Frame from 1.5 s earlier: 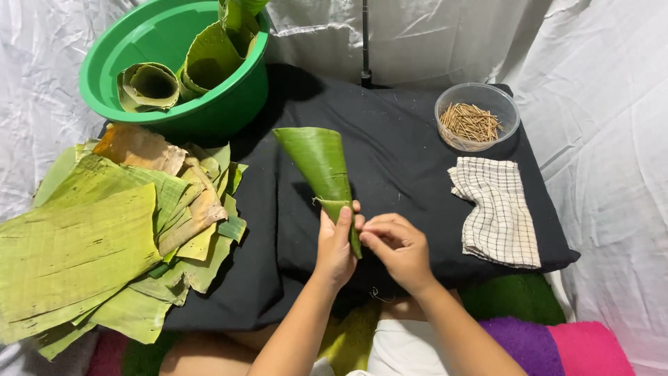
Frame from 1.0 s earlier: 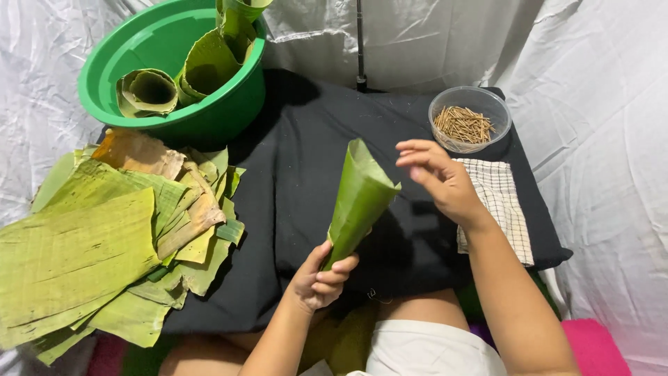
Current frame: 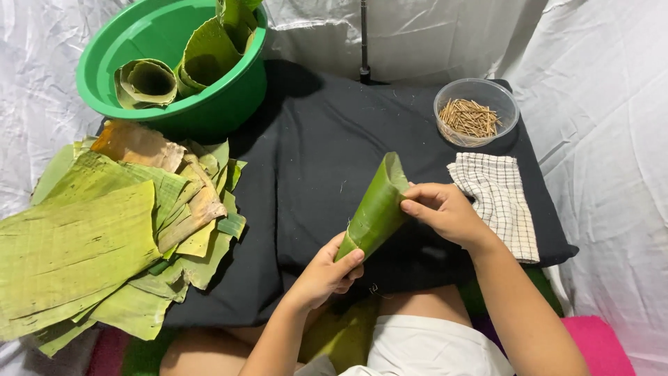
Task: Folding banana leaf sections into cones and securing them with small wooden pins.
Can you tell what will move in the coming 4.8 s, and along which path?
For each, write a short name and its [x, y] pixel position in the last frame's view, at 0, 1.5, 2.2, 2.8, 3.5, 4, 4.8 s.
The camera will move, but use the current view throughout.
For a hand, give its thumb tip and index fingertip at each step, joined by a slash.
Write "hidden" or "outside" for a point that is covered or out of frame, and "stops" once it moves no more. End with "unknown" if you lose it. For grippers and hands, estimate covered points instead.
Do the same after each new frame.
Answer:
banana leaf cone: [376, 212] [380, 224] [391, 215] [407, 138] [415, 98] [411, 100] [387, 90]
left hand: [360, 252]/[367, 241] [338, 236]/[373, 236] [369, 254]/[360, 228] [398, 191]/[399, 175] [418, 128]/[414, 123] [403, 125]/[410, 124] [402, 125]/[402, 111]
right hand: [406, 208]/[399, 207] [381, 245]/[384, 211] [389, 210]/[392, 194] [441, 152]/[455, 117] [451, 130]/[451, 129] [443, 128]/[437, 125] [428, 99]/[428, 100]

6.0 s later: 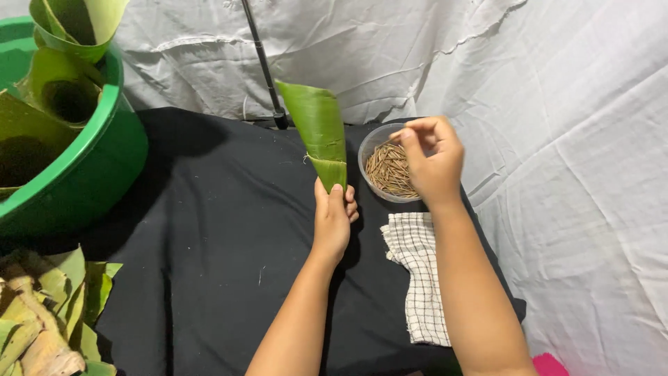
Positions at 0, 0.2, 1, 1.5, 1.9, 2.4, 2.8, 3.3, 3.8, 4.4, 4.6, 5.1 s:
banana leaf cone: [319, 133] [322, 137] [330, 134] [332, 131] [329, 129] [321, 129] [322, 124] [326, 129] [330, 129] [336, 128] [326, 128] [318, 132]
small wooden pin: hidden hidden hidden hidden hidden hidden hidden hidden hidden hidden [387, 159] [345, 169]
right hand: [406, 130]/[406, 128] [413, 148]/[408, 139] [385, 180]/[385, 184] [390, 162]/[386, 153] [387, 146]/[388, 133] [351, 171]/[350, 167] [361, 164]/[361, 161] [392, 176]/[391, 173] [385, 182]/[387, 186] [400, 166]/[391, 162] [393, 155]/[391, 148] [353, 167]/[356, 160]

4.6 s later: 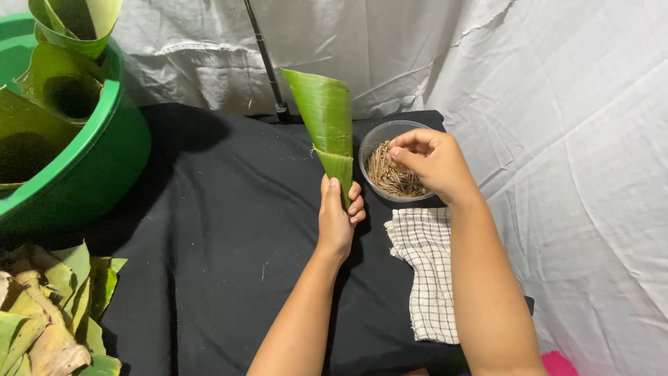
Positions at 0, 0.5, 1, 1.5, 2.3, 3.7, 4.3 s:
small wooden pin: [388, 157] [345, 167] [344, 170] [348, 166] [345, 168] stops
right hand: [395, 152]/[393, 145] [354, 164]/[356, 157] [349, 173]/[354, 172] [358, 162]/[360, 159] [346, 165]/[347, 161] [346, 170]/[346, 165] [359, 155]/[361, 144]

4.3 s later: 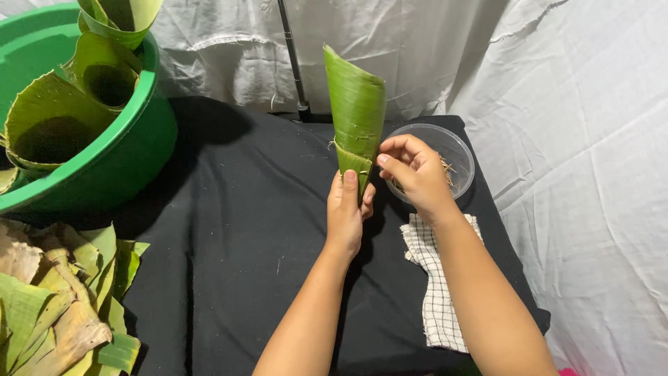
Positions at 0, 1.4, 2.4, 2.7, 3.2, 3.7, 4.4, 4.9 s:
banana leaf cone: [356, 117] [426, 108] [440, 113] [431, 113] [410, 124] [383, 134] [350, 188] [335, 175]
small wooden pin: [363, 172] [399, 162] [403, 149] [392, 151] [364, 164] hidden hidden hidden
left hand: [349, 169]/[364, 165] [363, 179]/[364, 163] [350, 171]/[346, 162] [337, 167]/[337, 161] [322, 167]/[324, 168] [307, 163]/[310, 155] [321, 167]/[320, 161] [328, 164]/[287, 154]
right hand: [380, 157]/[382, 146] [415, 135]/[488, 95] [429, 127]/[485, 106] [419, 131]/[470, 106] [394, 155]/[423, 122] [392, 167]/[398, 142] [394, 186]/[368, 191] [371, 177]/[367, 178]

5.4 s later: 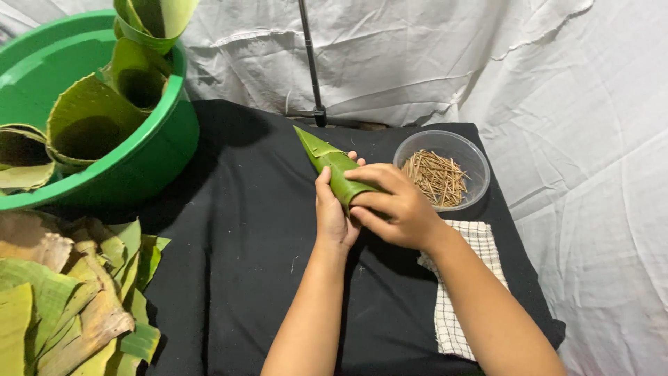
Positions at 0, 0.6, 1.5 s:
banana leaf cone: [336, 169] [352, 171] [22, 197]
left hand: [328, 167]/[340, 156] [364, 184]/[309, 163] outside
right hand: [351, 208]/[354, 204] [396, 164]/[379, 144] [46, 185]/[43, 150]

